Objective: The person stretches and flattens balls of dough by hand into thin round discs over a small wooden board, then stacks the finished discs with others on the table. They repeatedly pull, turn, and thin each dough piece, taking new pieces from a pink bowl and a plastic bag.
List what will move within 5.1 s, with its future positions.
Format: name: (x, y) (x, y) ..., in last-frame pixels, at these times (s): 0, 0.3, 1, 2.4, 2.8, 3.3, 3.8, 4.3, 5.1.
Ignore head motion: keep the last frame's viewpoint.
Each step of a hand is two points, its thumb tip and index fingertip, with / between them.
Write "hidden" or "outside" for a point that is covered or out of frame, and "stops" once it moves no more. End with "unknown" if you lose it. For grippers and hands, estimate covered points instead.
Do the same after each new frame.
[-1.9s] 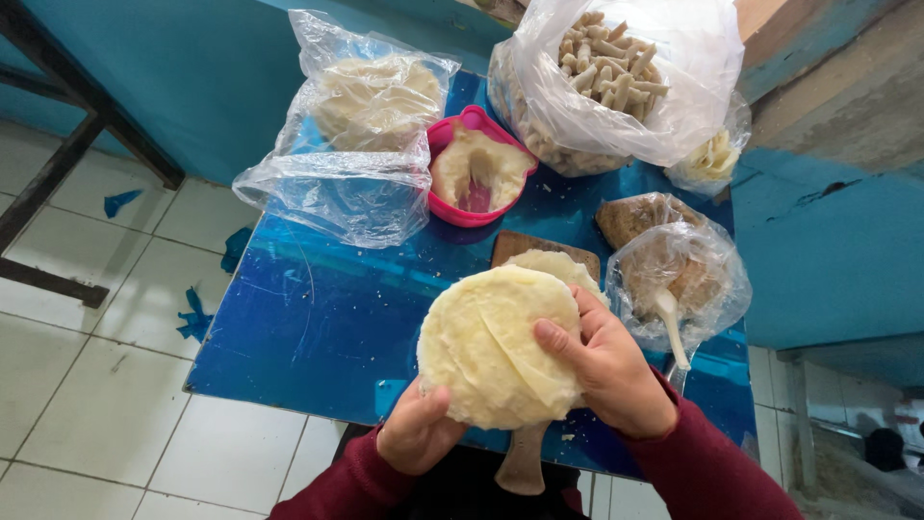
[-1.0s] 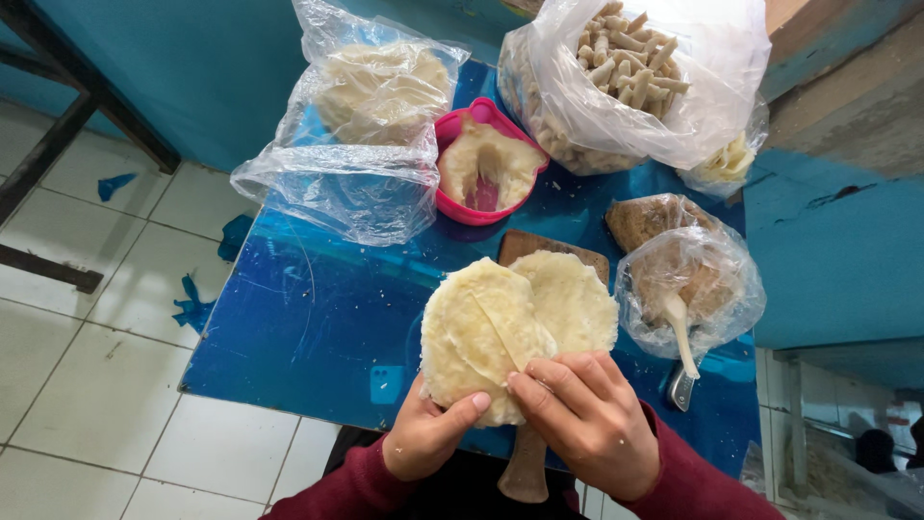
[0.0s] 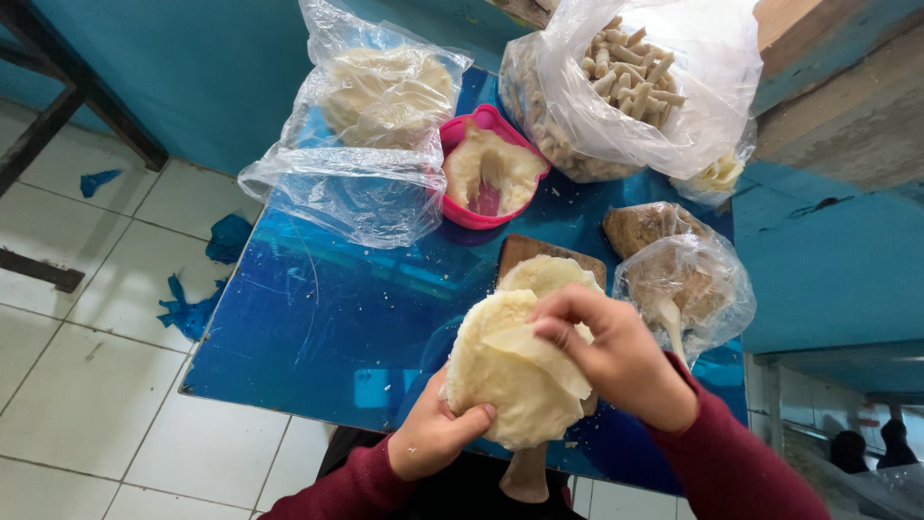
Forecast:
stack of round dough wrappers: (511, 373) (515, 378) (510, 381) (504, 368) (510, 371) (511, 359) (470, 378) stops
single thin dough wrapper: (531, 347) (536, 345) (581, 331) (526, 351) (536, 354) (523, 328) (599, 274) (553, 341) (547, 354)
left hand: (491, 411)/(503, 349) (495, 411)/(507, 346) (486, 416)/(503, 359) (511, 393)/(509, 333) (511, 397)/(509, 338) (459, 354)/(482, 314) (439, 344)/(395, 282) (569, 404)/(573, 341) (550, 366)/(560, 341)
right hand: (541, 332)/(544, 326) (535, 327)/(527, 318) (609, 272)/(597, 283) (557, 297)/(563, 294) (570, 308)/(579, 291) (550, 292)/(546, 291) (637, 234)/(615, 240) (583, 372)/(564, 299) (581, 383)/(562, 301)

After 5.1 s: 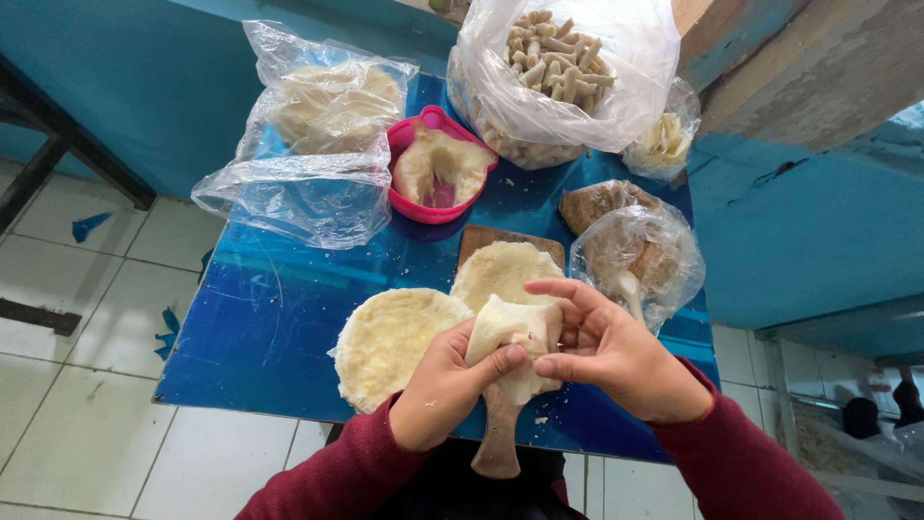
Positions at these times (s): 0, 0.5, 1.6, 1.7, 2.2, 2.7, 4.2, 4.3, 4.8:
single thin dough wrapper: (514, 339) (514, 351) (519, 294) stops
left hand: (517, 350)/(529, 327) (516, 359)/(527, 342) (490, 310)/(494, 299) (487, 321)/(487, 313) (502, 371)/(489, 355) (485, 272)/(482, 256) (507, 275)/(517, 271) stops
right hand: (546, 363)/(526, 288) (552, 370)/(518, 292) (557, 307)/(535, 271) (556, 320)/(532, 296) (576, 336)/(554, 326) (536, 277)/(542, 275) (549, 281)/(547, 262) (548, 284)/(541, 265) (541, 277)/(542, 276)

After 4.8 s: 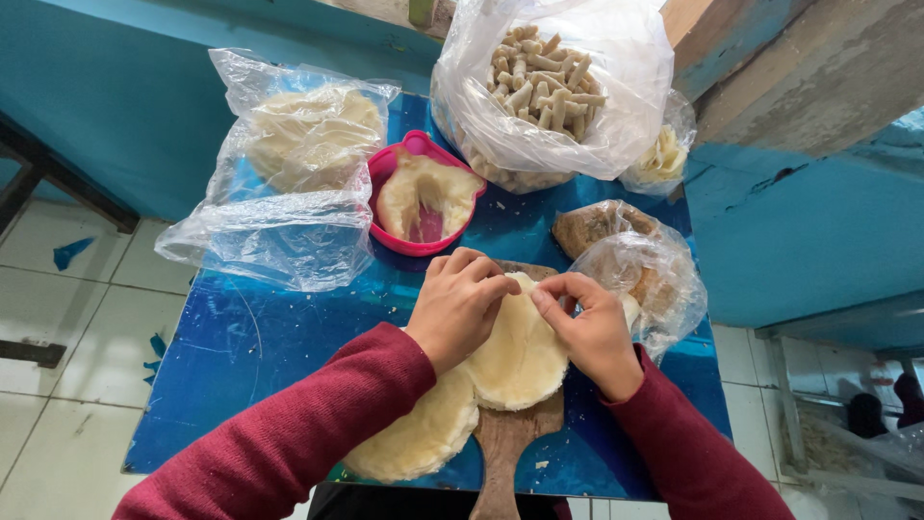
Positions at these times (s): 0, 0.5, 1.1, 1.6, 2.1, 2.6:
stack of round dough wrappers: (413, 423) (413, 423) (413, 423) (404, 408) (357, 419) (524, 335)
single thin dough wrapper: (515, 344) (517, 344) (530, 346) (507, 379) stops
left hand: (498, 299)/(514, 293) (503, 299)/(512, 291) (520, 350)/(527, 292) (409, 365)/(386, 313) (383, 361)/(404, 335) (447, 244)/(524, 252)
right hand: (536, 298)/(537, 295) (549, 294)/(548, 295) (560, 315)/(570, 312) (517, 347)/(519, 326) (517, 333)/(524, 315) (517, 356)/(525, 295)

